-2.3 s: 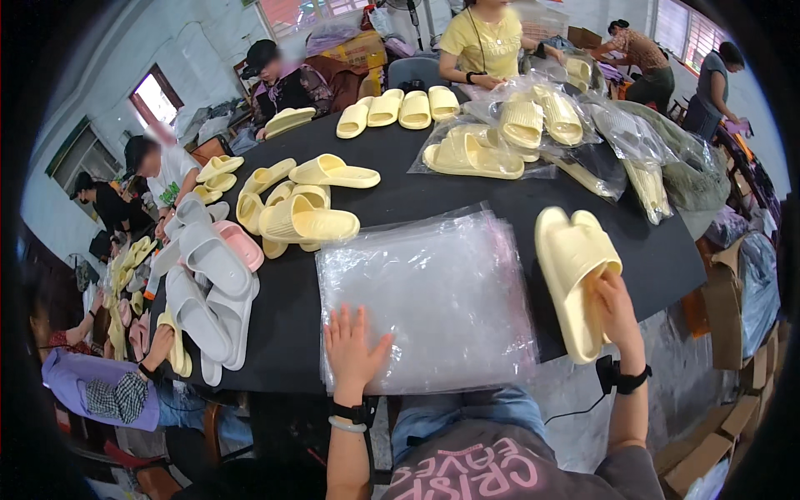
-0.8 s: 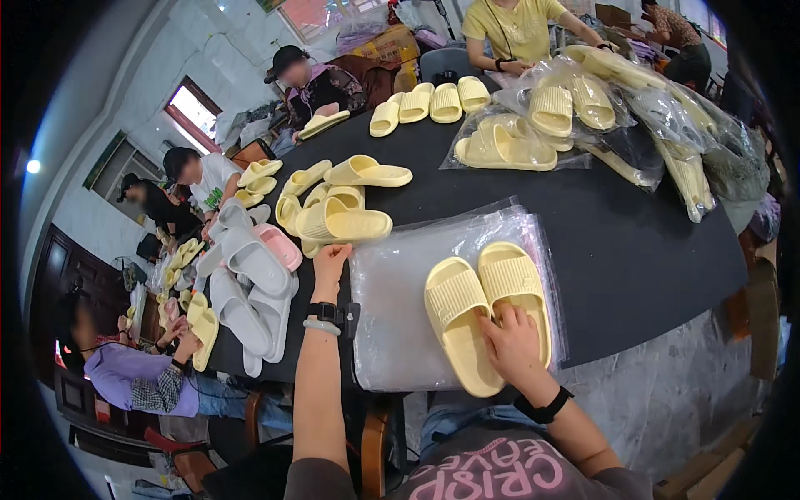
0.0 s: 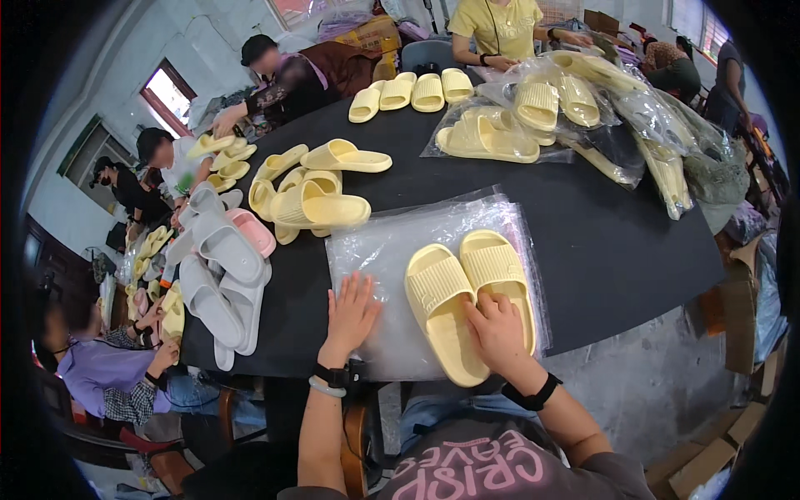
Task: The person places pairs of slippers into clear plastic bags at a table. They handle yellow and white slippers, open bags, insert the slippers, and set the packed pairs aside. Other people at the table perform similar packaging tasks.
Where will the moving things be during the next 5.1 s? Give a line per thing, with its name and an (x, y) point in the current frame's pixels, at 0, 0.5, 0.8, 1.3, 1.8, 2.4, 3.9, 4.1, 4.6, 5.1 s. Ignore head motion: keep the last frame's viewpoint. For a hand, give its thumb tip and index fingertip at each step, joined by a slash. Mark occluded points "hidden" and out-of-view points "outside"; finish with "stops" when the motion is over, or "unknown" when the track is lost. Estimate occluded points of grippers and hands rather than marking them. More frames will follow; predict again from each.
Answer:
pair of yellow slippers: (470, 300) (417, 307) (418, 308) (418, 303) (219, 262) (204, 216) (195, 230) stops
pair of light grey slippers: hidden hidden hidden hidden hidden hidden (619, 147) (619, 147) (654, 133) (633, 201)
clear plastic bag: hidden hidden hidden hidden hidden hidden (619, 147) (619, 147) (658, 138) (628, 199)
left hand: (376, 306)/(367, 277) (361, 297)/(359, 277) (343, 299)/(338, 281) (423, 316)/(417, 296) (222, 262)/(218, 262) (195, 244)/(187, 229) (409, 337)/(393, 306) stops
right hand: (470, 325)/(465, 297) (420, 331)/(414, 301) (471, 326)/(476, 289) (474, 335)/(483, 295) (474, 339)/(483, 299) (477, 336)/(486, 299) (601, 207)/(617, 161) (643, 155)/(651, 123) (633, 159)/(635, 154) (588, 242)/(572, 212)

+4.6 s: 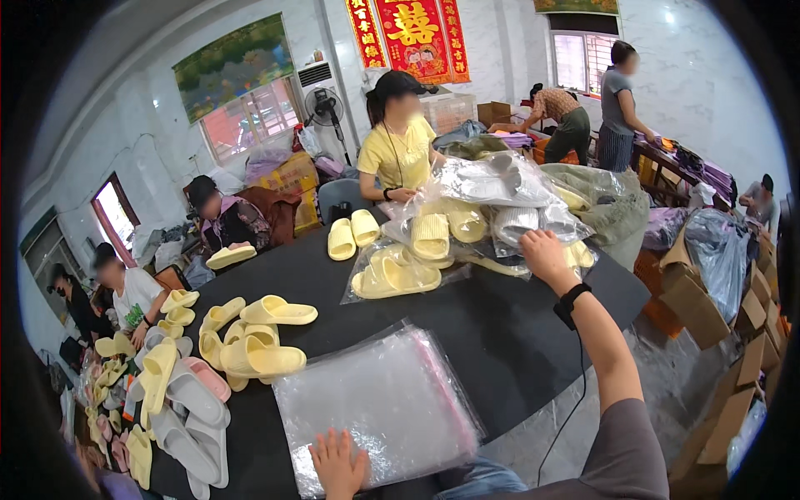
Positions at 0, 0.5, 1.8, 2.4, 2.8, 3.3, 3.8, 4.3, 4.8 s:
pair of light grey slippers: (530, 225) (502, 306) (382, 400) (364, 413) (368, 415) (365, 426) (360, 425) (353, 430) (353, 428)
clear plastic bag: (535, 227) (498, 306) (386, 401) (374, 413) (371, 417) (369, 419) (363, 420) (357, 424) (357, 424)
left hand: (365, 455)/(345, 433) (364, 455)/(344, 433) (368, 457)/(345, 434) (336, 476)/(324, 464) (300, 467)/(295, 464) (311, 492)/(303, 483) (321, 456)/(313, 441) (326, 454)/(314, 438) (328, 454)/(316, 438)
right hand: (525, 250)/(526, 245) (489, 343)/(467, 326) (404, 440)/(398, 430) (455, 424)/(455, 405) (448, 433)/(452, 420) (479, 446)/(482, 441) (420, 427)/(439, 420) (445, 409)/(434, 426) (419, 421)/(399, 423)

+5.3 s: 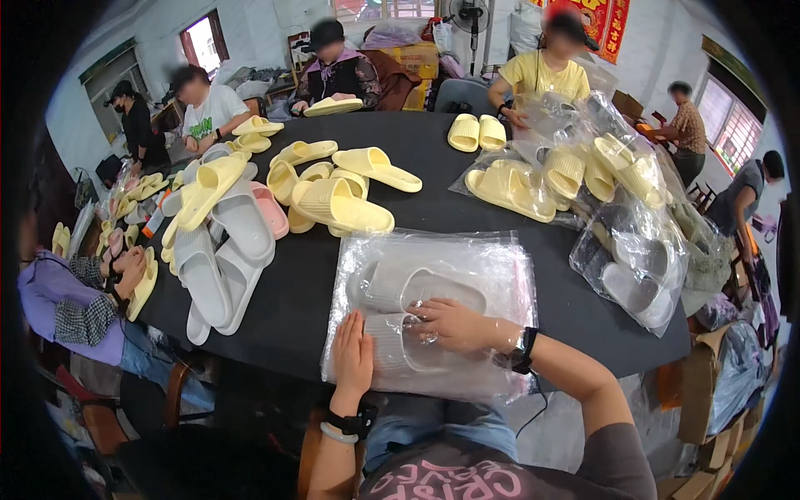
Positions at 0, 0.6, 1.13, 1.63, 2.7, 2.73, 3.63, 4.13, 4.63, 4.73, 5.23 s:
pair of yellow slippers: (210, 187) (210, 187) (210, 187) (210, 187) (210, 187) (210, 187) (210, 187) (210, 187) (185, 187) (184, 183) (194, 190)
pair of light grey slippers: (419, 312) (541, 323) (429, 337) (477, 325) (391, 291) (375, 284) (306, 172) stops
pile of grey and pink slippers: (229, 252) (229, 252) (229, 252) (229, 252) (229, 252) (229, 252) (229, 252) (226, 243) (207, 243) (207, 241) (215, 241)
left hand: (367, 336)/(358, 313) (398, 350)/(376, 316) (381, 370)/(378, 341) (390, 348)/(374, 318) (391, 315)/(382, 292) (372, 303)/(361, 283) (332, 256)/(335, 226) (259, 283)/(264, 243) (234, 287)/(237, 250) (227, 286)/(233, 252) (280, 283)/(266, 249)
right hand: (427, 339)/(410, 330) (554, 345)/(548, 337) (436, 382)/(434, 367) (465, 346)/(465, 329) (496, 367)/(509, 336) (494, 368)/(507, 337) (494, 368)/(505, 340) (496, 367)/(506, 338) (498, 367)/(508, 339) (499, 366)/(509, 338) (511, 363)/(524, 331)

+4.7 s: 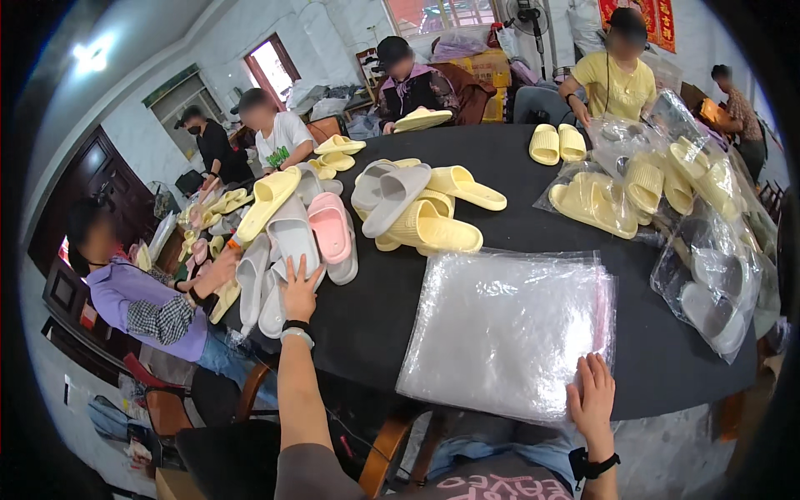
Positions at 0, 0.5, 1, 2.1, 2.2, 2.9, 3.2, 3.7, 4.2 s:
pair of light grey slippers: (712, 296) (712, 296) (712, 296) (714, 285) (713, 282) (609, 335) (526, 324) (523, 323) (530, 324)
clear plastic bag: (705, 289) (705, 289) (705, 289) (716, 282) (715, 279) (610, 336) (535, 334) (537, 332) (549, 329)
left hand: (313, 297)/(320, 266) (366, 297)/(352, 266) (434, 340)/(413, 310) (505, 377)/(499, 344) (505, 377)/(499, 344) (522, 386)/(507, 344) (523, 389)/(511, 350) (511, 385)/(501, 360) (413, 377)/(404, 355)
right hand: (572, 388)/(585, 360) (583, 387)/(599, 355) (581, 372)/(608, 341) (716, 338)/(714, 332) (715, 338)/(713, 332) (645, 258)/(634, 238) (548, 271)/(543, 248) (604, 364)/(618, 327) (588, 386)/(591, 374)

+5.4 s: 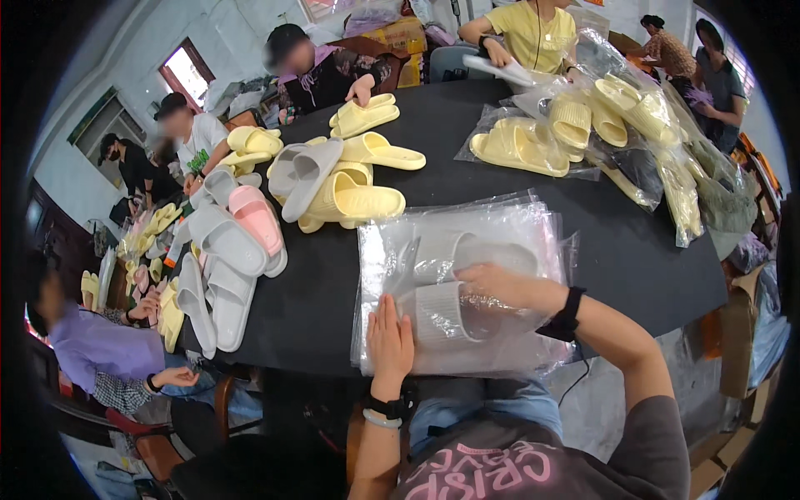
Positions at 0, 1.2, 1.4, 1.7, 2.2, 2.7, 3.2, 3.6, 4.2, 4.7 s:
pair of light grey slippers: (462, 285) (404, 341) (461, 303) (507, 288) (512, 294) (511, 284) (330, 193) (261, 172) (271, 175) (271, 175)
clear plastic bag: (462, 287) (485, 278) (485, 278) (485, 278) (485, 278) (485, 278) (485, 278) (485, 278) (485, 278) (474, 285)
left hand: (407, 319)/(390, 297) (391, 334)/(368, 312) (394, 330)/(367, 307) (398, 326)/(365, 307) (438, 321)/(438, 296) (511, 306)/(511, 277) (329, 200)/(323, 186) (268, 172)/(258, 154) (375, 289)/(362, 259) (374, 291)/(353, 271)
right hand: (473, 305)/(468, 299) (420, 358)/(418, 345) (462, 322)/(460, 307) (511, 305)/(502, 283) (546, 328)/(557, 299) (544, 331)/(557, 299) (536, 335)/(551, 301) (532, 338)/(547, 307) (530, 337)/(545, 304) (550, 319)/(570, 282)

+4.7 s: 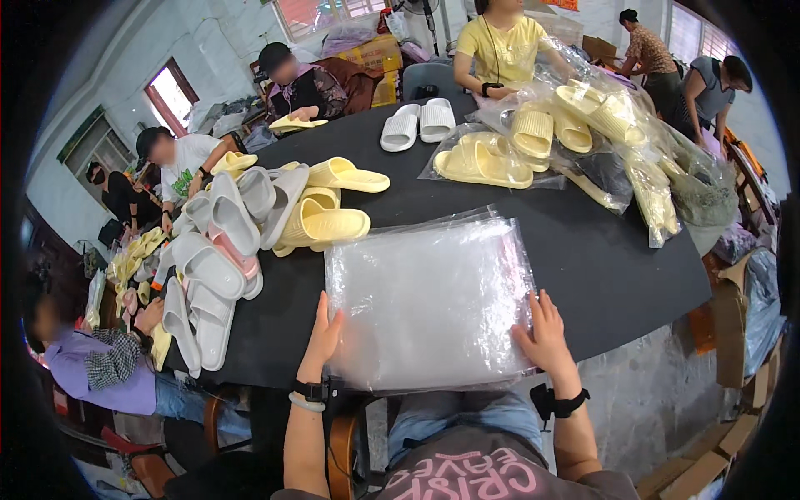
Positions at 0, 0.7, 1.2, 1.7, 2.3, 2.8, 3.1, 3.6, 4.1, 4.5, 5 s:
pair of yellow slippers: (482, 161) (482, 161) (482, 161) (486, 162) (426, 229) (435, 295) (438, 299) (444, 301) (426, 308) stops
clear plastic bag: (485, 159) (485, 159) (485, 159) (486, 161) (431, 232) (439, 311) (442, 309) (445, 304) (432, 306) (425, 305) (425, 305)
left hand: (342, 311)/(323, 293) (366, 342)/(350, 307) (419, 352)/(409, 320) (421, 350)/(410, 319) (420, 351)/(409, 325) (415, 358)/(409, 342) (381, 381)/(372, 359) (343, 351)/(330, 332) (331, 338)/(325, 320) (352, 327)/(348, 307) (361, 328)/(354, 306)
right hand: (515, 331)/(533, 292) (518, 326)/(532, 288) (490, 208)/(482, 188) (478, 181)/(480, 181) (474, 285)/(449, 269) (488, 363)/(497, 324) (486, 369)/(495, 333) (531, 358)/(533, 331) (520, 350)/(507, 336) (445, 332)/(429, 315) (417, 328)/(405, 317)

